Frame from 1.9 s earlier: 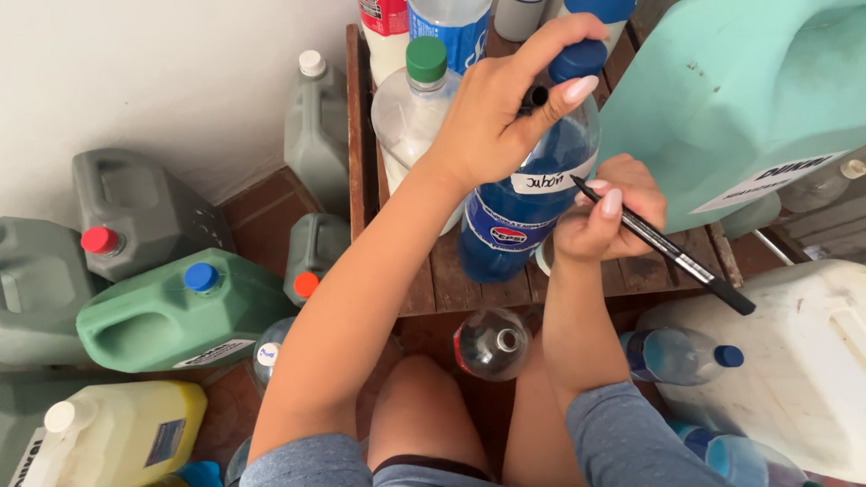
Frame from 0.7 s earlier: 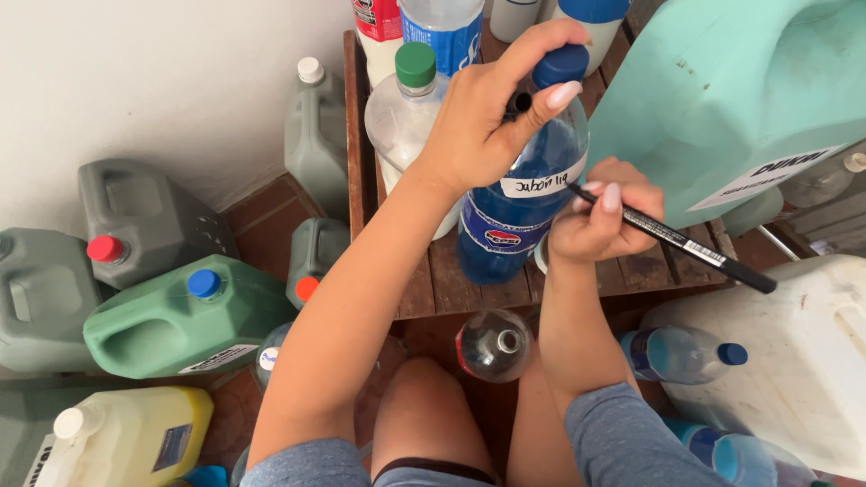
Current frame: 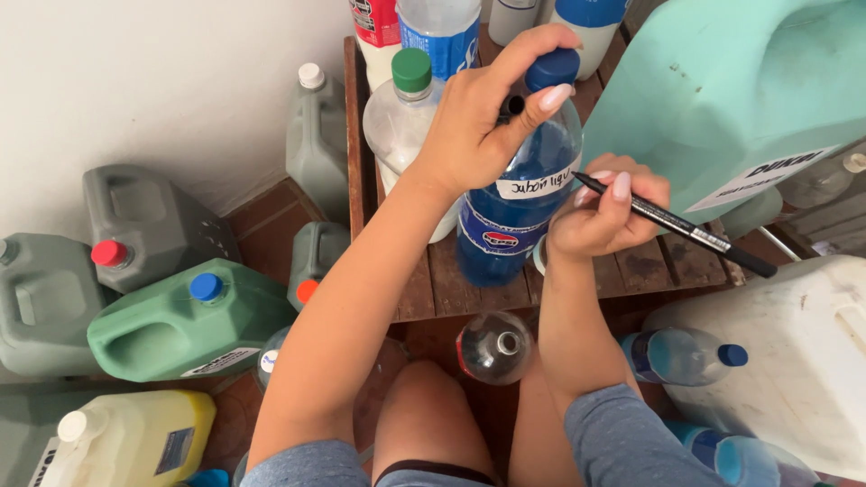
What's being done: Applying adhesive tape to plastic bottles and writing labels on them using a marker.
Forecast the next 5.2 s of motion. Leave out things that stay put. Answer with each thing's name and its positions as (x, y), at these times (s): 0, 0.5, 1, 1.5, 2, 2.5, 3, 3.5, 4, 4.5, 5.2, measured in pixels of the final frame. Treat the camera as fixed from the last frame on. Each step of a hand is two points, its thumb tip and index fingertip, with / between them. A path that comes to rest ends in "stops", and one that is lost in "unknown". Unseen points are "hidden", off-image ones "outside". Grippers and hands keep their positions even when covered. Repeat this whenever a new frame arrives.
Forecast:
Pepsi bottle of dark blue liquid: (516, 189) (519, 189) (519, 190) (519, 191) (523, 201) (534, 225) (528, 232) (546, 228) stops
black marker: (674, 223) (674, 218) (674, 213) (679, 203) (675, 224) (659, 275) (616, 226) (827, 114) (808, 246) (720, 295) (673, 268)
black marker cap: (511, 107) (509, 110) (505, 111) (505, 114) (503, 132) (521, 139) (511, 139) (453, 131) (560, 292) (583, 315) (599, 298)
left hand: (558, 94)/(571, 47) (554, 95)/(569, 48) (549, 98)/(565, 48) (549, 100)/(565, 50) (552, 117)/(570, 67) (569, 129)/(587, 50) (556, 130)/(562, 70) (503, 109)/(455, 90) (568, 308)/(547, 294) (590, 326)/(587, 300) (583, 288)/(589, 293)
right hand: (621, 178)/(608, 184) (627, 174)/(611, 181) (621, 174)/(609, 181) (628, 165)/(614, 179) (643, 179)/(629, 180) (677, 278)/(662, 232) (591, 255)/(592, 187) outside/(789, 88) (835, 208)/(725, 238) (685, 261)/(637, 293) (620, 279)/(599, 281)

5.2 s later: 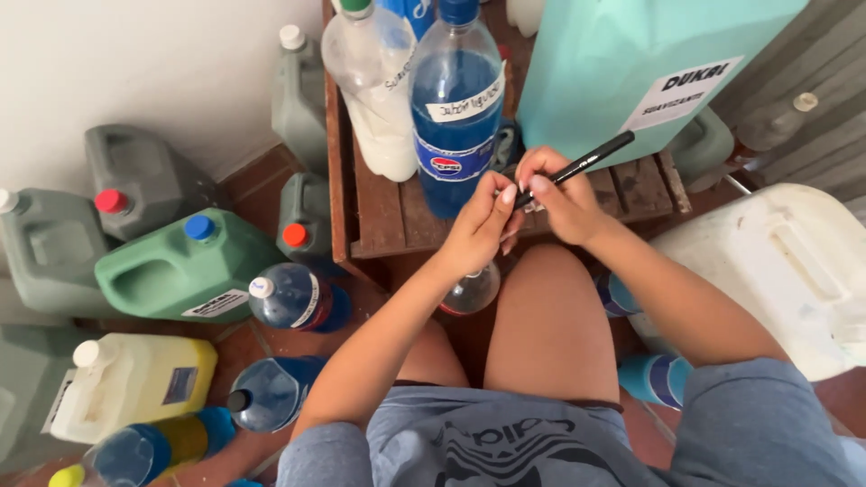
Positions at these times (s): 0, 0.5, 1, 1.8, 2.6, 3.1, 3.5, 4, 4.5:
Pepsi bottle of dark blue liquid: (456, 115) (456, 115) (443, 124) (214, 347) (145, 383) (209, 379) (212, 377) (204, 375) (204, 375)
black marker: (579, 165) (591, 196) (568, 197) hidden hidden hidden hidden hidden hidden
black marker cap: (522, 198) (537, 204) (547, 208) hidden hidden hidden hidden hidden hidden
left hand: (508, 189)/(517, 197) (446, 198)/(447, 198) (490, 34)/outside (208, 263)/(192, 258) (147, 344)/(116, 339) (206, 353)/(182, 357) (208, 366)/(175, 357) (201, 450)/(177, 436) outside
right hand: (533, 174)/(523, 185) (583, 195)/(582, 185) (569, 199)/(579, 194) (230, 265)/(170, 198) (212, 412)/(196, 393) (250, 432)/(241, 406) (216, 402)/(209, 385) (209, 417)/(211, 389) (205, 457)/(201, 419)

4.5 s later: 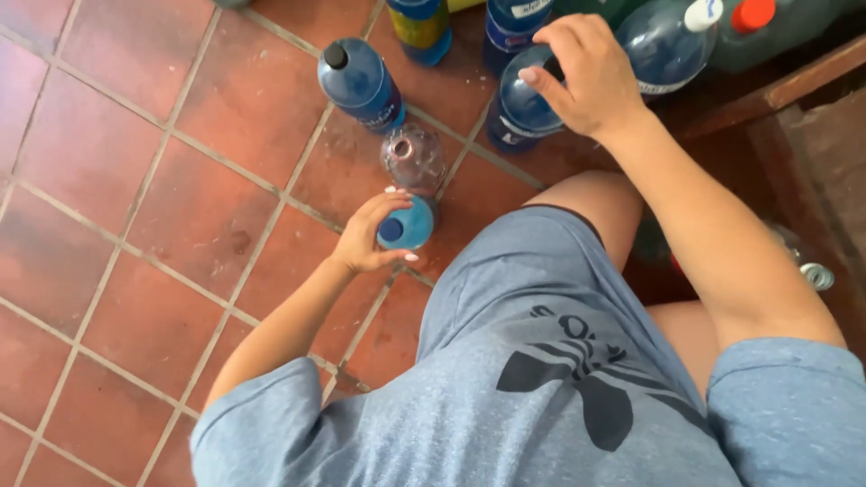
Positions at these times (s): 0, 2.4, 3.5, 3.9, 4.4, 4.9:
bottle of light blue liquid: (406, 222) outside outside stops
left hand: (414, 255)/(409, 203) outside outside outside outside outside
right hand: (528, 76)/(539, 39) outside outside outside outside outside

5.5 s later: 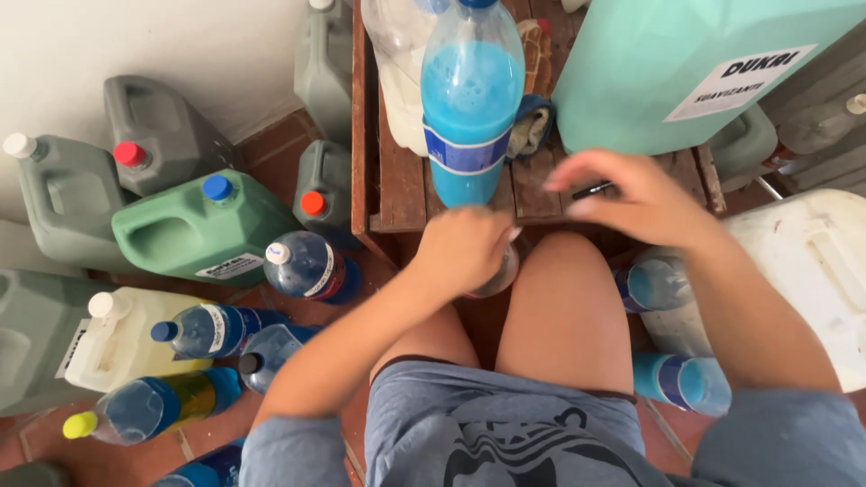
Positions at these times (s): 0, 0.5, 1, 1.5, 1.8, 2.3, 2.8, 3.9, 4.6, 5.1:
roll of masking tape: (525, 203) (557, 155) (609, 53) (534, 162) (535, 176) stops
strip of masking tape: hidden hidden hidden (630, 96) (619, 115) (548, 145) (536, 155) (484, 90) (475, 91) (473, 89)
left hand: (510, 231)/(498, 236) (587, 129)/(579, 152) outside/(614, 41) (581, 193)/(564, 180) (604, 204)/(594, 150) (530, 155)/(518, 149) (492, 165)/(458, 157) (453, 96)/(425, 90) (442, 78)/(425, 30) (419, 75)/(418, 27)
right hand: (564, 210)/(552, 180) (582, 153)/(569, 122) (639, 16)/(659, 35) (638, 108)/(640, 86) (638, 121)/(608, 91) (593, 153)/(552, 124) (575, 174)/(547, 176) (515, 73)/(527, 76) (525, 48)/(503, 33) (593, 136)/(599, 136)

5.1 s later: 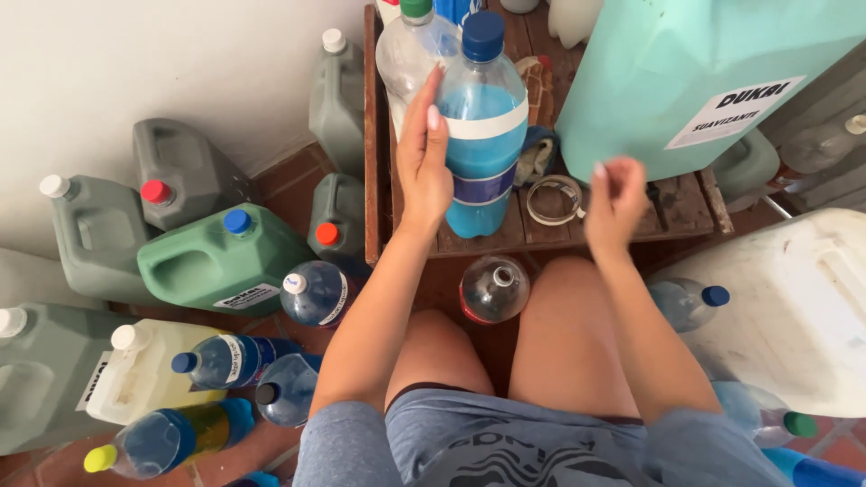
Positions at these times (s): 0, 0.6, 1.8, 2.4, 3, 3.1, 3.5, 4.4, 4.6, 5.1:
black marker: (629, 208) (634, 209) (516, 193) (649, 190) (592, 154) (583, 153) (592, 182) (596, 181) (597, 180) (587, 188)
black marker cap: hidden hidden hidden (462, 27) (468, 57) (465, 59) (468, 56) (469, 62) stops
bottle of light blue liquid: (482, 135) (481, 132) (481, 132) (481, 131) (496, 118) (495, 118) (492, 107) stops
strip of masking tape: (487, 126) (488, 120) (488, 120) (494, 119) (511, 116) (510, 115) (509, 107) (507, 110) stops
left hand: (436, 115)/(434, 72) (552, 254)/(551, 235) (441, 168)/(443, 179) (502, 43)/(464, 18) (520, 47)/(468, 42) (516, 48)/(464, 46) (515, 42)/(466, 39) (516, 48)/(465, 43) stops
right hand: (601, 165)/(607, 165) (615, 205)/(641, 201) (519, 192)/(540, 191) (635, 184)/(633, 163) (564, 129)/(566, 113) (563, 137)/(565, 113) (563, 141)/(556, 143) (567, 140)/(557, 144) (565, 139)/(558, 145) (557, 150)/(546, 150)

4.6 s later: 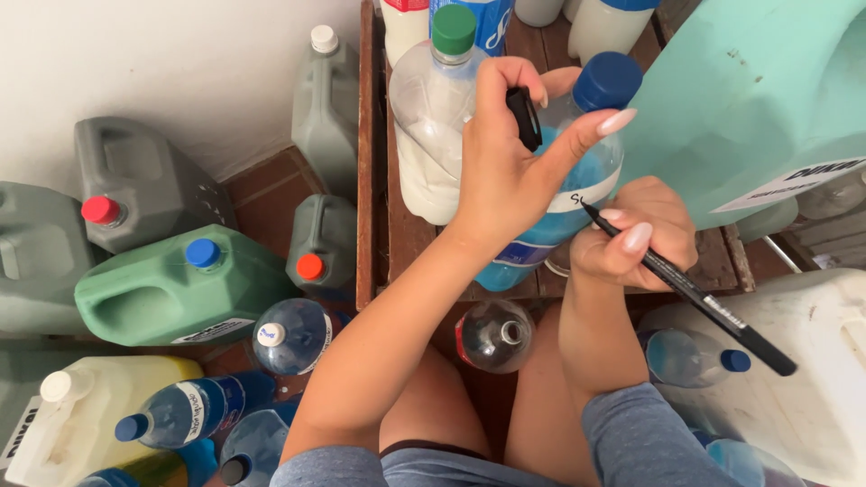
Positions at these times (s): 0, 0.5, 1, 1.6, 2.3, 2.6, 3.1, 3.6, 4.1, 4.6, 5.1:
black marker: (689, 288) (676, 297) (686, 297) (704, 285) (717, 276) (722, 274) (723, 266) (726, 266) (732, 256) (738, 246) (744, 239)
black marker cap: (524, 118) (522, 124) (522, 127) (522, 128) (523, 130) (523, 130) (521, 132) stops
left hand: (613, 122)/(533, 100) (609, 129)/(531, 106) (610, 129)/(532, 108) (610, 130)/(532, 109) (610, 131)/(531, 113) (611, 133)/(531, 115) (608, 133)/(528, 115) stops
right hand: (646, 227)/(626, 224) (634, 239)/(611, 229) (647, 240)/(621, 231) (660, 225)/(636, 227) (670, 219)/(648, 224) (672, 215)/(646, 222) (678, 210)/(648, 215) (682, 211)/(651, 217) (690, 203)/(656, 211) (693, 195)/(660, 205) (694, 192)/(666, 200)

